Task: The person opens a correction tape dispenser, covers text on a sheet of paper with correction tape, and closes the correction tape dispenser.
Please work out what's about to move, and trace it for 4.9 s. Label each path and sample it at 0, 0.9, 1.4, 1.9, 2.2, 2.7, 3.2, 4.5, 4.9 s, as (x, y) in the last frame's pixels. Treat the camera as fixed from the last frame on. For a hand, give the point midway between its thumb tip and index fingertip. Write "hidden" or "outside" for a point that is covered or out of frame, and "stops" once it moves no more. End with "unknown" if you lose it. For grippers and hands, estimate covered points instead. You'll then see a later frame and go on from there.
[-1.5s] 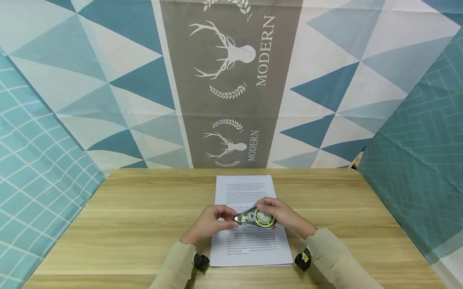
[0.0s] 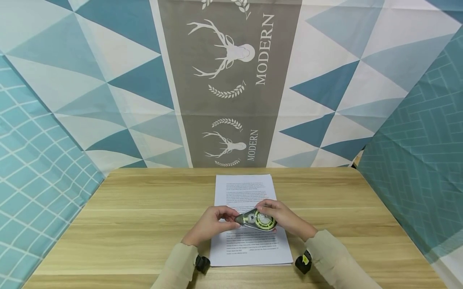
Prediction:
grey and green correction tape dispenser: (257, 219) (270, 214) (277, 209) (287, 201) (293, 198) (301, 196) (308, 195) stops
left hand: (235, 225) (229, 225) (224, 230) (223, 234) stops
right hand: (252, 212) (267, 206) (276, 200) (289, 194) (297, 191) (306, 191) (314, 193) (314, 196) (316, 198)

